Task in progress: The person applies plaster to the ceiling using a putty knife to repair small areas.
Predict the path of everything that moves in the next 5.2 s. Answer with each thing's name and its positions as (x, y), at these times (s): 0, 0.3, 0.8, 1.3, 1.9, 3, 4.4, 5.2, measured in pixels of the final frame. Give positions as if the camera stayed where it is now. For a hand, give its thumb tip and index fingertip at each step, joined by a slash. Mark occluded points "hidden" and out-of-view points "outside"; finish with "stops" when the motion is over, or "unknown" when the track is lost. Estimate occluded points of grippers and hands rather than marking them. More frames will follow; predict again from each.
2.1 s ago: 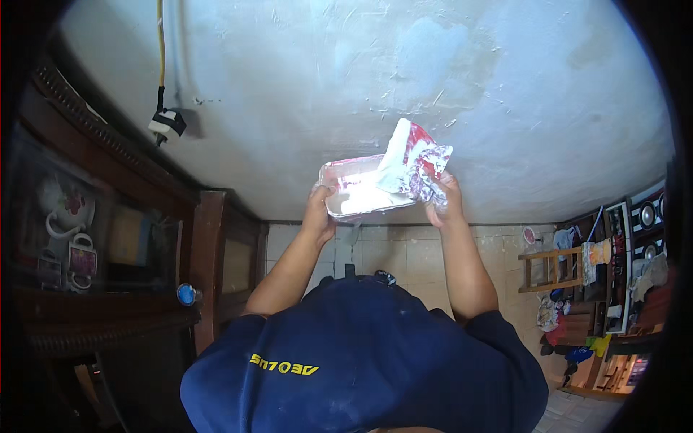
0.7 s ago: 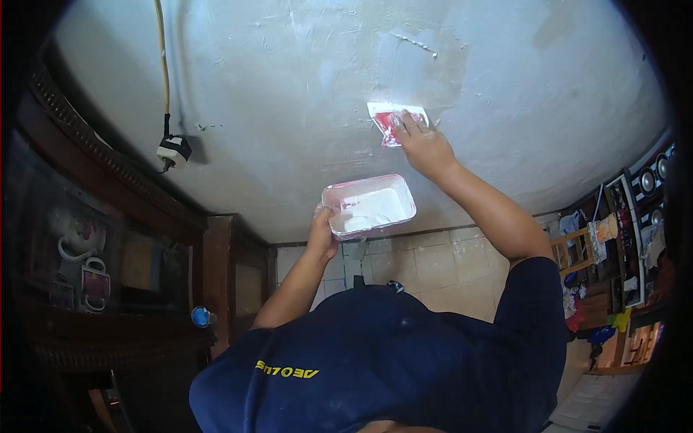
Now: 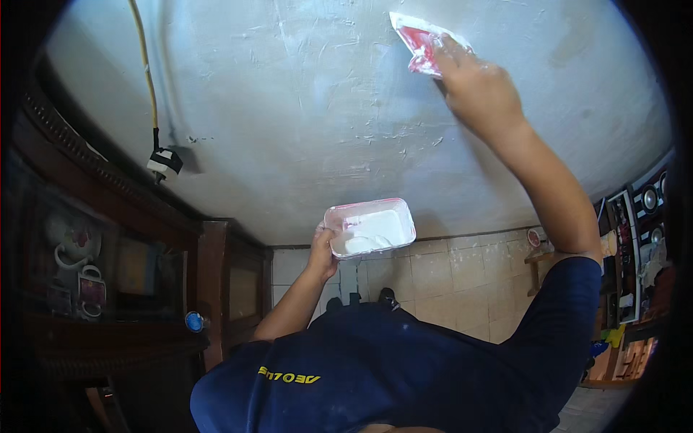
red plastic putty knife: (430, 47) (405, 106) (407, 121) (430, 68) (404, 137) (443, 155) (372, 219) (369, 249)
right hand: (449, 74)/(442, 56) (412, 124)/(406, 103) (432, 128)/(422, 112) (446, 91)/(433, 69) (421, 149)/(407, 133) (441, 168)/(438, 159) (383, 231)/(377, 223) (384, 247)/(376, 239)

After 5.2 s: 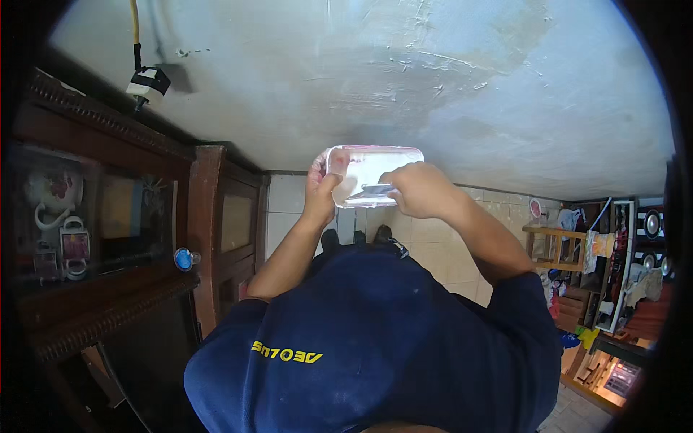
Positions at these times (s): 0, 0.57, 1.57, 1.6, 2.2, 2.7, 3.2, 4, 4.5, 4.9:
pink rectangular plaster tub: (374, 175) (385, 171) (494, 151) (497, 150) (491, 154) (488, 156) (491, 156) (497, 158) (495, 159) (492, 165)
red plastic putty knife: (380, 189) (427, 147) (576, 121) (583, 117) (573, 79) (564, 98) (597, 77) (565, 99) (608, 81) (612, 77)
left hand: (336, 176)/(337, 151) (350, 172)/(352, 148) (464, 147)/(470, 138) (469, 146)/(473, 136) (464, 150)/(465, 137) (461, 152)/(464, 137) (465, 157)/(466, 141) (474, 157)/(473, 140) (470, 162)/(472, 145) (472, 170)/(470, 151)
right hand: (398, 189)/(389, 179) (431, 155)/(428, 145) (575, 138)/(577, 129) (584, 134)/(588, 122) (578, 97)/(577, 81) (573, 115)/(571, 101) (611, 96)/(605, 79) (568, 116)/(569, 102) (617, 99)/(613, 84) (617, 98)/(617, 84)

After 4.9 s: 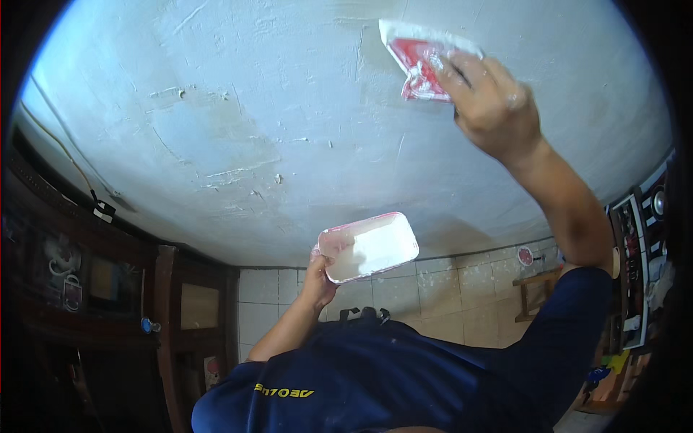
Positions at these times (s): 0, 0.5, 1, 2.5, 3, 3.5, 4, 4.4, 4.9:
pink rectangular plaster tub: (368, 247) (365, 256) (354, 251) (372, 247) (373, 245) (378, 246) (387, 249) (383, 248) (390, 246)
red plastic putty knife: (427, 61) (402, 142) (478, 11) (428, 129) (468, 93) (471, 94) (452, 138) (501, 60) (444, 142)
left hand: (332, 259)/(342, 238) (327, 262)/(340, 244) (315, 258)/(331, 240) (336, 252)/(347, 234) (336, 254)/(347, 236) (341, 253)/(353, 235) (348, 252)/(360, 236) stops
right hand: (461, 84)/(442, 62) (427, 159)/(413, 141) (496, 32)/(467, 3) (442, 150)/(433, 127) (493, 110)/(471, 88) (486, 119)/(476, 98) (477, 152)/(462, 136) (529, 72)/(512, 51) (459, 163)/(449, 146)

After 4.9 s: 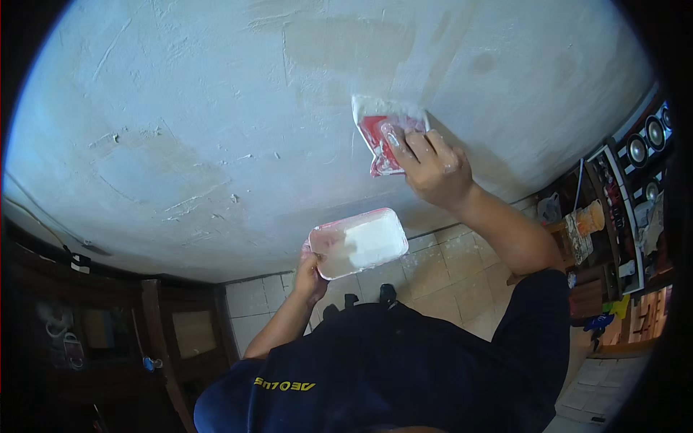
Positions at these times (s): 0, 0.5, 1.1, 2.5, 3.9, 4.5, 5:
pink rectangular plaster tub: (358, 242) (344, 241) (337, 252) (324, 253) (320, 253) (326, 260) (332, 259)
red plastic putty knife: (390, 132) (379, 212) (356, 286) (363, 258) (323, 279) (376, 263) (346, 304)
left hand: (321, 256)/(327, 236) (311, 257)/(310, 231) (303, 254)/(305, 242) (298, 267)/(290, 247) (292, 266)/(288, 252) (297, 267)/(300, 254) (298, 264)/(299, 251)
right hand: (410, 151)/(396, 135) (383, 223)/(382, 217) (380, 296)/(364, 287) (367, 258)/(367, 257) (349, 292)/(332, 280) (386, 275)/(376, 270) (369, 309)/(353, 300)

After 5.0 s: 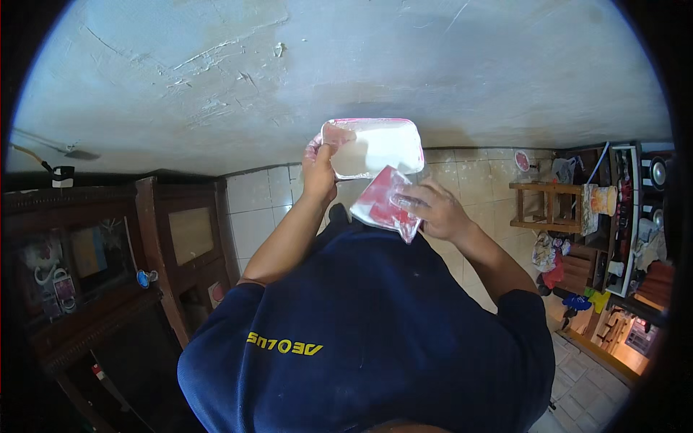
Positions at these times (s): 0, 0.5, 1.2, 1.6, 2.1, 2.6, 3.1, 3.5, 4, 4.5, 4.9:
pink rectangular plaster tub: (372, 148) (377, 161) (376, 154) (376, 147) (364, 147) (368, 157) (371, 162) (375, 166) stops
red plastic putty knife: (389, 202) (430, 179) (407, 175) (405, 156) (432, 164) (392, 170) (380, 171) (389, 163) (388, 171) (400, 161) (396, 156)
left hand: (332, 148)/(332, 134) (344, 160)/(327, 133) (352, 157)/(334, 137) (346, 143)/(331, 128) (331, 149)/(324, 135) (333, 158)/(325, 137) (336, 162)/(328, 139) (340, 165)/(336, 142) (338, 168)/(340, 145) stops
right hand: (413, 213)/(400, 199) (435, 169)/(436, 172) (415, 160)/(408, 164) (424, 171)/(422, 166) (446, 178)/(447, 171) (409, 173)/(409, 168) (394, 176)/(396, 171) (401, 170)/(402, 165) (400, 181)/(401, 176) (408, 169)/(415, 165) (407, 169)/(409, 164)

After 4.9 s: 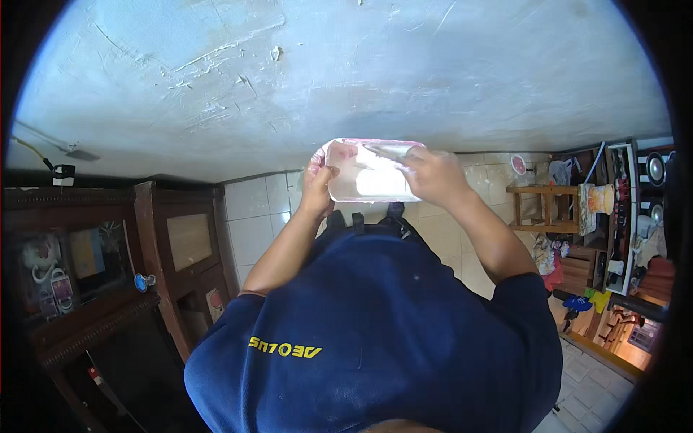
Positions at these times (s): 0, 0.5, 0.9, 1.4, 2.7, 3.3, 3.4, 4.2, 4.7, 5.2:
pink rectangular plaster tub: (375, 170) (371, 169) (367, 171) (357, 175) (376, 155) (362, 158) (357, 160) (356, 161) (363, 163) (363, 163)
red plastic putty knife: (390, 157) (382, 171) (381, 167) (361, 178) (454, 128) outside outside outside (464, 21) outside
left hand: (335, 171)/(340, 148) (333, 168)/(339, 147) (324, 170)/(334, 151) (317, 174)/(323, 156) (331, 160)/(340, 144) (314, 154)/(329, 139) (311, 158)/(326, 142) (312, 165)/(321, 148) (322, 167)/(328, 149) (320, 170)/(326, 150)
right hand: (402, 169)/(403, 164) (395, 178)/(400, 176) (389, 174)/(394, 169) (373, 183)/(382, 180) (468, 147)/(459, 137) (504, 15)/outside (492, 27)/outside outside (481, 47)/(477, 24) outside

